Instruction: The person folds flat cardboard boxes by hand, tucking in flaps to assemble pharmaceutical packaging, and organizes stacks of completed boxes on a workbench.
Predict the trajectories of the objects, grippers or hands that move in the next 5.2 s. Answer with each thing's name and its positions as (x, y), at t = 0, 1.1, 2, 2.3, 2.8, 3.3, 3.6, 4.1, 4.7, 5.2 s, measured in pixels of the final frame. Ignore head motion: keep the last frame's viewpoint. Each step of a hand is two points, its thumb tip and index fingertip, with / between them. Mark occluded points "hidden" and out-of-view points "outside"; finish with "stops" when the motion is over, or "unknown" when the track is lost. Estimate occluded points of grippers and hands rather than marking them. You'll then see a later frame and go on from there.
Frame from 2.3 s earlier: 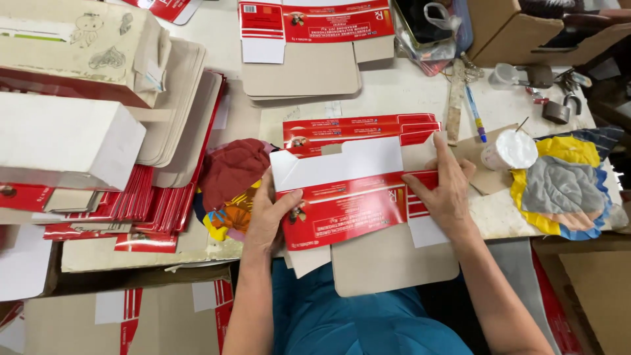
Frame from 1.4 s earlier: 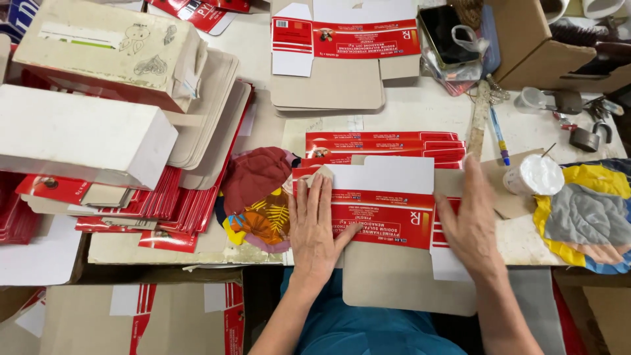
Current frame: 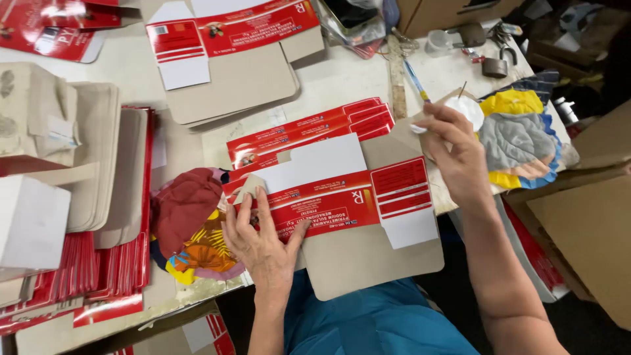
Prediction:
red and white flat carton: (335, 209) (336, 211) (346, 237) (362, 234) (355, 228) (327, 223) (322, 237) (323, 225) (322, 220) (335, 224)
stack of folded red cartons: (308, 138) (308, 138) (308, 138) (308, 138) (308, 138) (308, 138) (308, 138) (308, 138) (312, 187) (325, 214)
left hand: (311, 225)/(260, 193) (307, 223)/(262, 212) (340, 235)/(325, 226) (367, 232)/(349, 239) (349, 224)/(339, 220) (312, 222)/(291, 191) (331, 256)/(319, 232) (316, 226)/(300, 202) (327, 235)/(285, 161) (329, 231)/(312, 172)
right hand: (429, 142)/(419, 124) (346, 178)/(327, 165) (368, 223)/(346, 147) (339, 184)/(294, 132) (392, 158)/(368, 98) (374, 155)/(378, 122) (437, 167)/(454, 130) (396, 164)/(398, 136) (311, 168)/(304, 104) (358, 219)/(327, 143)

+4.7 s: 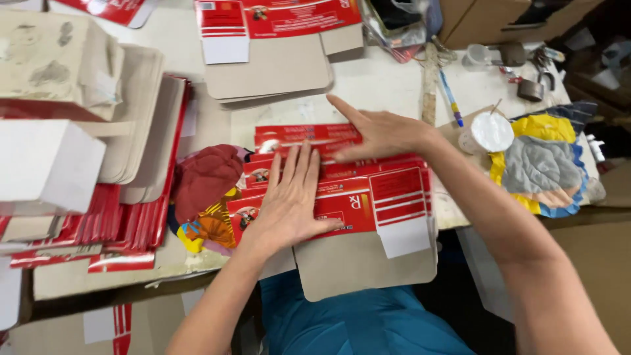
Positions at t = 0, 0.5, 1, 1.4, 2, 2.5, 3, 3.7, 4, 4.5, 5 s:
red and white flat carton: (340, 212) (352, 218) hidden hidden hidden hidden hidden hidden hidden hidden hidden
stack of folded red cartons: (337, 176) (346, 206) (372, 196) (385, 134) (401, 186) (306, 150) (328, 160) (354, 207) (336, 174) (363, 138) (374, 145)
round maroon, pink and teal cloth pad: (207, 195) (207, 195) (207, 195) (207, 195) (207, 195) (207, 195) (207, 195) (207, 195) (207, 195) (213, 198) (274, 105)
left hand: (343, 227)/(311, 148) (346, 223)/(334, 164) (351, 211)/(334, 157) (342, 167)/(317, 146) (355, 206)/(324, 187) (230, 219)/(198, 124) (276, 201)/(233, 144) (278, 257)/(239, 227) (261, 222)/(208, 162) (237, 208)/(227, 196) (259, 132)/(266, 104)
right hand: (336, 159)/(336, 94) (377, 215)/(355, 136) (385, 201)/(363, 106) (352, 145)/(349, 46) (383, 148)/(370, 101) (397, 160)/(392, 39) (420, 141)/(419, 37) (390, 219)/(365, 125) (416, 188)/(426, 79) (436, 188)/(465, 80) (429, 187)/(465, 82)

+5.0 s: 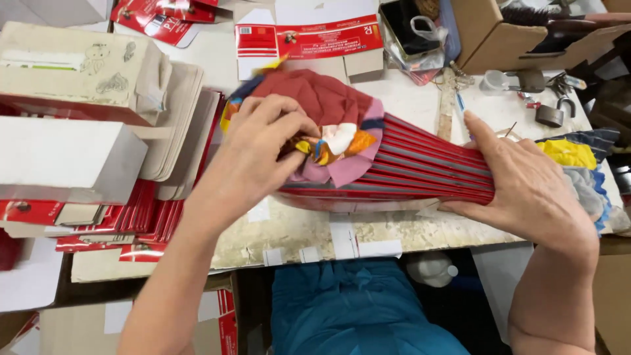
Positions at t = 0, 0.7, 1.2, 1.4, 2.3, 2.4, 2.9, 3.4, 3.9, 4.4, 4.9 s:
stack of folded red cartons: (389, 160) (380, 163) (378, 162) (378, 166) (373, 175) (375, 180) (373, 168) (376, 179) (386, 168) (378, 153) (379, 137)
round maroon, pink and teal cloth pad: (306, 123) (275, 130) (301, 125) (298, 125) (302, 124) (302, 127) (262, 127) (311, 125) (302, 146) (268, 136) (231, 189)
left hand: (291, 146)/(298, 123) (248, 149)/(256, 134) (314, 139)/(314, 119) (309, 143)/(313, 117) (313, 145)/(310, 128) (307, 145)/(307, 131) (252, 113)/(254, 98) (313, 139)/(322, 122) (300, 175)/(314, 154) (260, 169)/(283, 134) (224, 187)/(228, 162)
right hand: (445, 206)/(480, 109) (450, 201)/(481, 110) (448, 204)/(465, 116) (451, 209)/(462, 126) (452, 212)/(467, 123) (454, 214)/(465, 125) (452, 208)/(467, 121) (449, 209)/(468, 119) (448, 202)/(471, 115) (448, 195)/(471, 106) (446, 186)/(481, 97)

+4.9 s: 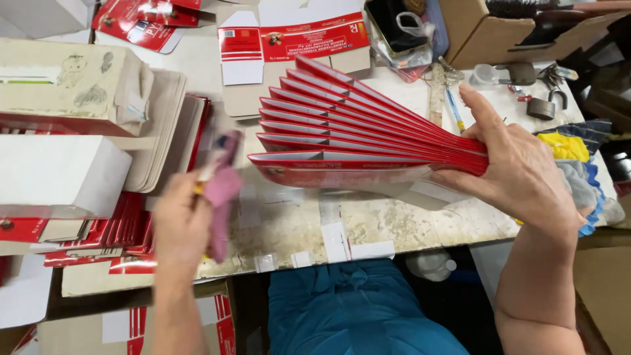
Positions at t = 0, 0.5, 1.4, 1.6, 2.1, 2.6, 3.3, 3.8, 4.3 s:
stack of folded red cartons: (367, 133) (345, 136) (298, 178) (300, 188) (322, 207) (288, 195) (283, 192) (243, 188) (243, 188)
round maroon, pink and teal cloth pad: (217, 192) (239, 201) stops
red and white flat carton: (294, 43) (294, 43) (294, 43) (294, 43) (294, 43) (294, 43) (306, 110) (324, 193) (403, 205)
left hand: (210, 191)/(213, 166) (273, 197)/(253, 153) (278, 189)/(256, 125) (291, 187)/(254, 116) (275, 200)/(248, 156) (332, 180)/(313, 161) (330, 182)/(313, 159) (295, 191)/(288, 166) (286, 175)/(282, 146)
right hand: (435, 181)/(468, 90) (438, 184)/(474, 98) (436, 195)/(472, 103) (437, 197)/(472, 105) (387, 189)/(364, 117) (286, 112)/(270, 55) (291, 152)/(233, 119) (406, 133)/(441, 72) (543, 174)/(570, 115)

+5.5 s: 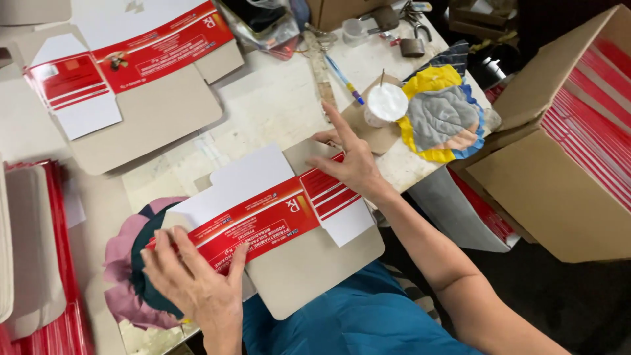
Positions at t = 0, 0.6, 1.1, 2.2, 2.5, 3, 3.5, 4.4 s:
stack of folded red cartons: (95, 328) (95, 328) (95, 328) (95, 328) (95, 328) (95, 328) (95, 328) (242, 262)
red and white flat carton: (271, 225) (272, 225) (267, 228) (259, 240) (256, 255) (289, 246) (289, 242) (276, 242)
left hand: (246, 245)/(176, 231) (244, 248)/(175, 232) (243, 249)/(173, 238) (220, 237)/(196, 195) (228, 211)/(223, 182) (293, 244)/(276, 252) (272, 234)/(267, 230) (254, 261)/(229, 227)
right hand: (311, 164)/(331, 101) (366, 134)/(355, 113) (353, 139)/(323, 133) (312, 177)/(351, 123) (298, 244)/(271, 151) (257, 207)/(184, 156) (324, 158)/(295, 98) (298, 235)/(243, 162)

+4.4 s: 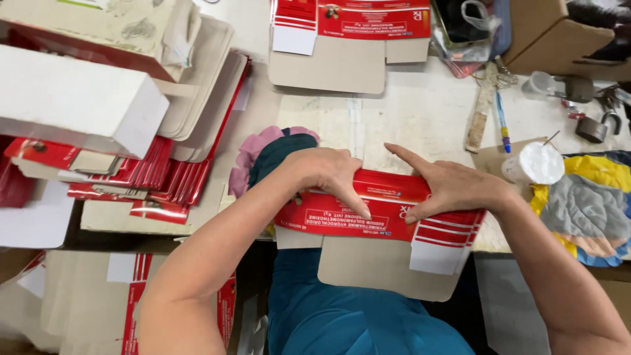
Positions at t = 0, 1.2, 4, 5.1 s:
stack of folded red cartons: (380, 209) (433, 168) (44, 92) (92, 94)
left hand: (360, 222)/(343, 186) (368, 203)/(346, 173) outside (19, 106)/(43, 88)
right hand: (404, 224)/(387, 141) (451, 183)/(469, 84) unknown

